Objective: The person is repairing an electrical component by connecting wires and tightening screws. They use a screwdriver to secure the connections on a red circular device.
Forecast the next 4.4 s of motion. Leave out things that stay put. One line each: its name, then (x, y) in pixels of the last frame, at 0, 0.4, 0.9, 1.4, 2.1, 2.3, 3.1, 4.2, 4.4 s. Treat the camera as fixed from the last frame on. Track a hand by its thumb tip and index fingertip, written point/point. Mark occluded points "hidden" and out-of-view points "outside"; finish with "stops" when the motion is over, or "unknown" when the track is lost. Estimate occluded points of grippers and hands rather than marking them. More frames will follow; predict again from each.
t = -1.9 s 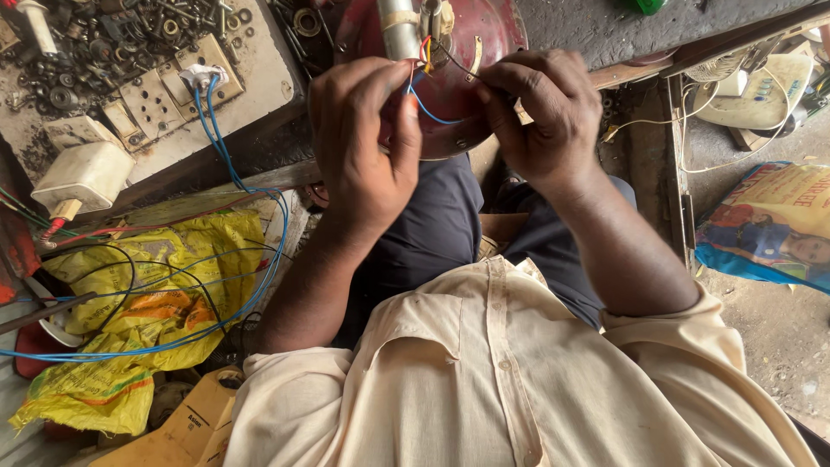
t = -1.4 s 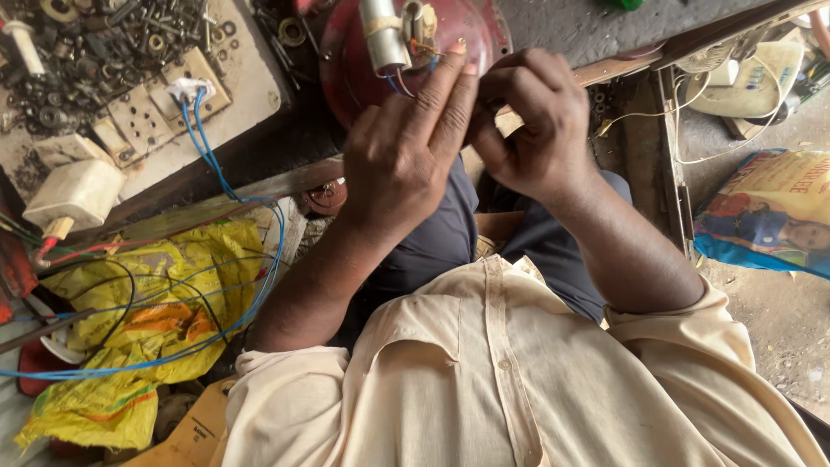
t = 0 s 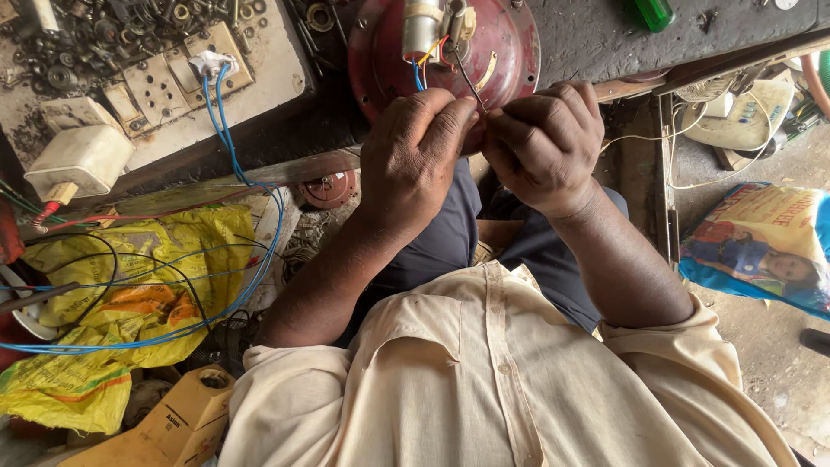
left hand: (472, 123)/(468, 97) (462, 124)/(471, 92) (461, 125)/(467, 84) (457, 121)/(471, 75) (470, 126)/(468, 76) (474, 133)/(470, 84) (467, 124)/(476, 78) (456, 130)/(464, 81) (455, 131)/(462, 83)
right hand: (480, 127)/(492, 115) (478, 134)/(486, 126) (477, 119)/(489, 114) (495, 91)/(506, 76) (496, 109)/(494, 98) (485, 101)/(489, 90) (498, 116)/(492, 105) (502, 98)/(496, 117) (505, 89)/(494, 111)

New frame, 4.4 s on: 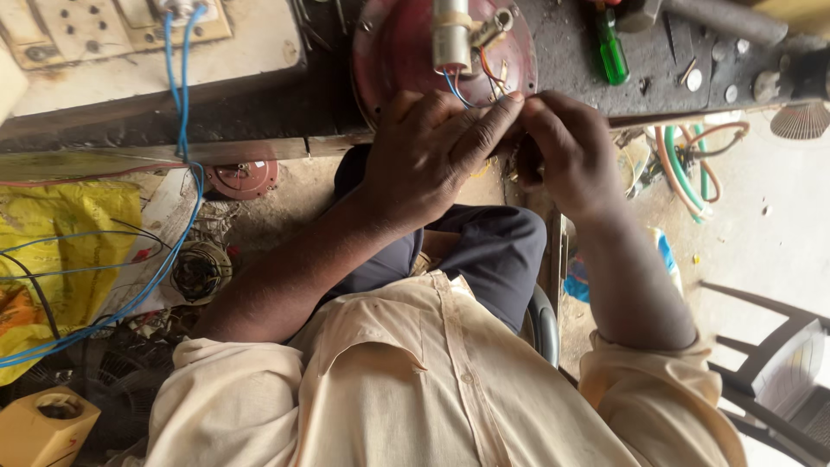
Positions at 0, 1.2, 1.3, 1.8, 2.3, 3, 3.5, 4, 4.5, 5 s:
right hand: (530, 106)/(510, 126) (523, 119)/(538, 109) (515, 124)/(522, 116) (531, 117)/(505, 125) (521, 133)/(529, 110) (515, 115)/(528, 122) (508, 124)/(516, 108) (512, 122)/(508, 124) (510, 120)/(503, 108) (501, 116)/(505, 111)

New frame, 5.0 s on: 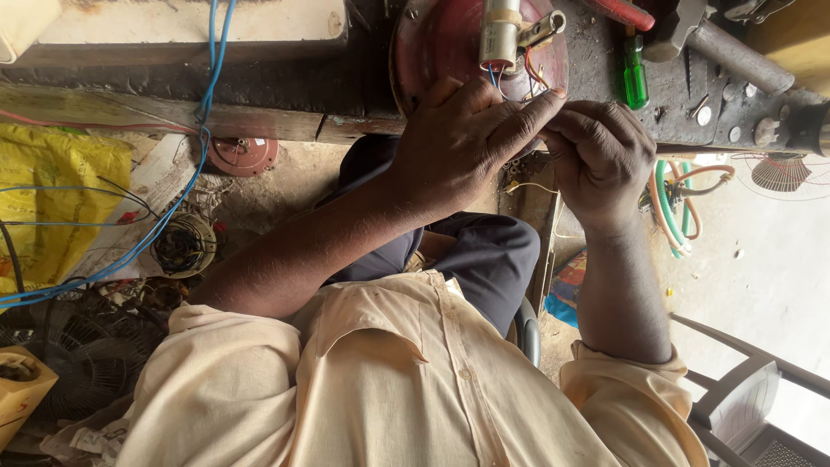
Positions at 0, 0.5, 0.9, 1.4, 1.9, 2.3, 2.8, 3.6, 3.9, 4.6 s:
bunch of thin coloured motor wires: (523, 82) (518, 78) (560, 74) (544, 32) stops
blue test lead wire: hidden hidden hidden hidden hidden (434, 241) (506, 417) (551, 257) (510, 231) (624, 141)
left hand: (535, 145)/(561, 90) (523, 142)/(558, 98) (535, 145)/(573, 124) outside unknown
right hand: (541, 121)/(547, 117) (553, 121)/(563, 113) (559, 137)/(578, 126) (520, 237)/(544, 219) (493, 272)/(506, 242) (444, 244)/(373, 243) (800, 375)/(791, 273) (687, 263)/(664, 251) (673, 236)/(657, 228) (469, 253)/(464, 252)

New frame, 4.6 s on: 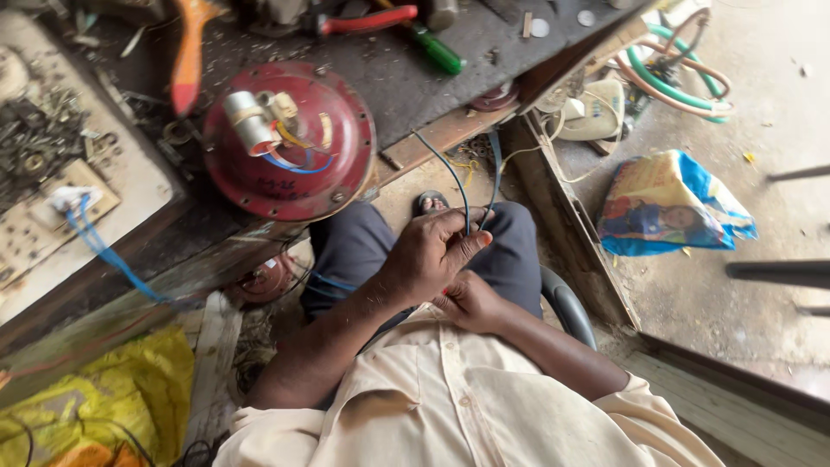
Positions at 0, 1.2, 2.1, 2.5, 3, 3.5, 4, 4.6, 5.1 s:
blue test lead wire: (450, 169) (201, 297) (177, 221) (288, 201) (303, 180) (292, 177) (270, 171) (261, 169) (223, 156)
blue test lead wire: (497, 169) hidden (514, 150) (417, 174) (410, 175) (380, 162) (377, 157) (357, 171) (358, 177)
left hand: (489, 237)/(485, 214) (88, 225)/(60, 208) (154, 287)/(142, 257) (278, 241)/(262, 227) (298, 216)/(282, 204) (282, 210)/(269, 198) (264, 209)/(251, 194) (256, 206)/(243, 194) (224, 194)/(211, 182)
right hand: (430, 301)/(429, 300) (589, 190)/(574, 179) (529, 204)/(530, 170) (453, 209)/(451, 183) (441, 213)/(439, 186) (415, 201)/(414, 174) (411, 196)/(407, 169) (395, 208)/(387, 181) (397, 214)/(391, 186)

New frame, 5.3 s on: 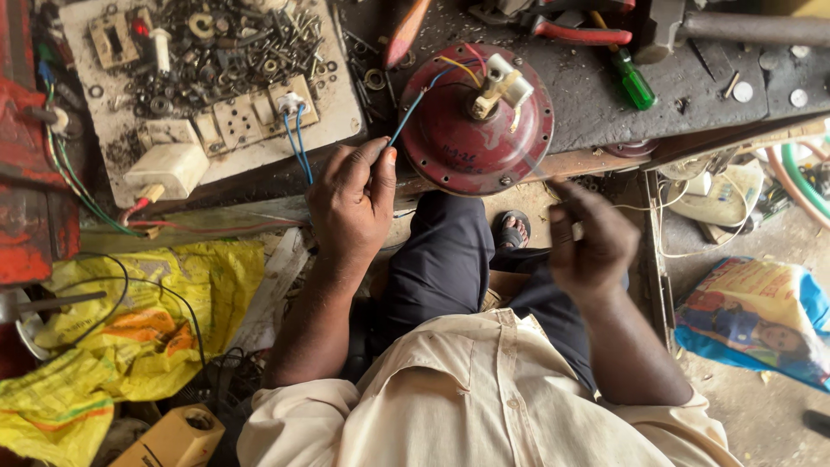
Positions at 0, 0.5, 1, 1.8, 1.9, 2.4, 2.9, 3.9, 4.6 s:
blue test lead wire: (407, 117) (405, 137) (403, 132) (406, 128) (405, 128) (409, 144) (409, 149) (448, 139) (474, 142)
blue test lead wire: (536, 169) (496, 69) (487, 52) (489, 50) (488, 48) (491, 47) (491, 49) (610, 111) (571, 98)
left hand: (391, 151)/(386, 141) (386, 165)/(381, 156) (388, 159)/(381, 150) (391, 151)/(384, 142) (390, 153)/(383, 143) (391, 169)/(385, 162) (386, 165)/(382, 156) (423, 166)/(418, 152) (448, 169)/(448, 158)
right hand: (557, 201)/(560, 184) (546, 86)/(533, 73) (532, 69)/(520, 57) (540, 71)/(524, 56) (540, 69)/(522, 53) (538, 67)/(522, 53) (544, 71)/(524, 54) (648, 151)/(652, 137) (596, 115)/(593, 107)

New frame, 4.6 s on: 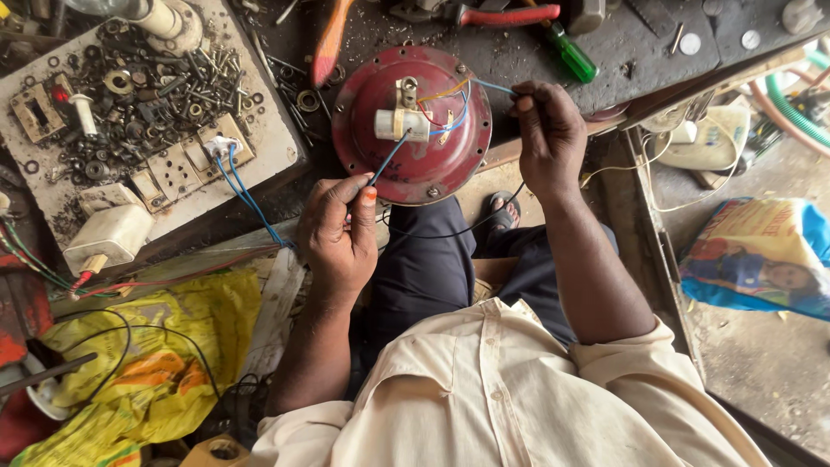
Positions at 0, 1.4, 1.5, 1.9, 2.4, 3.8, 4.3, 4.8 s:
silver capacitor on motor shaft: (402, 126) (402, 126) (402, 126) (402, 126) (430, 113) (381, 109) stops
bunch of thin coloured motor wires: (449, 108) (449, 108) (449, 108) (449, 108) (428, 63) (426, 136) stops
blue test lead wire: (390, 157) (422, 152) (424, 152) (427, 158) (419, 120) (400, 170) (399, 161) (387, 160)
blue test lead wire: (494, 87) (486, 97) (486, 97) (485, 95) (491, 95) (509, 86) (500, 95) (481, 124)
left hand: (371, 189)/(367, 178) (401, 181)/(397, 171) (405, 180)/(399, 170) (408, 183)/(402, 174) (443, 136)/(394, 128) (393, 211)/(394, 206) (409, 193)/(408, 189) (401, 194)/(400, 191)
right hand: (522, 100)/(518, 92) (512, 107)/(508, 100) (512, 107)/(508, 100) (513, 105)/(509, 98) (520, 106)/(516, 98) (537, 109)/(529, 108) (521, 126)/(514, 96) (503, 130)/(493, 124)

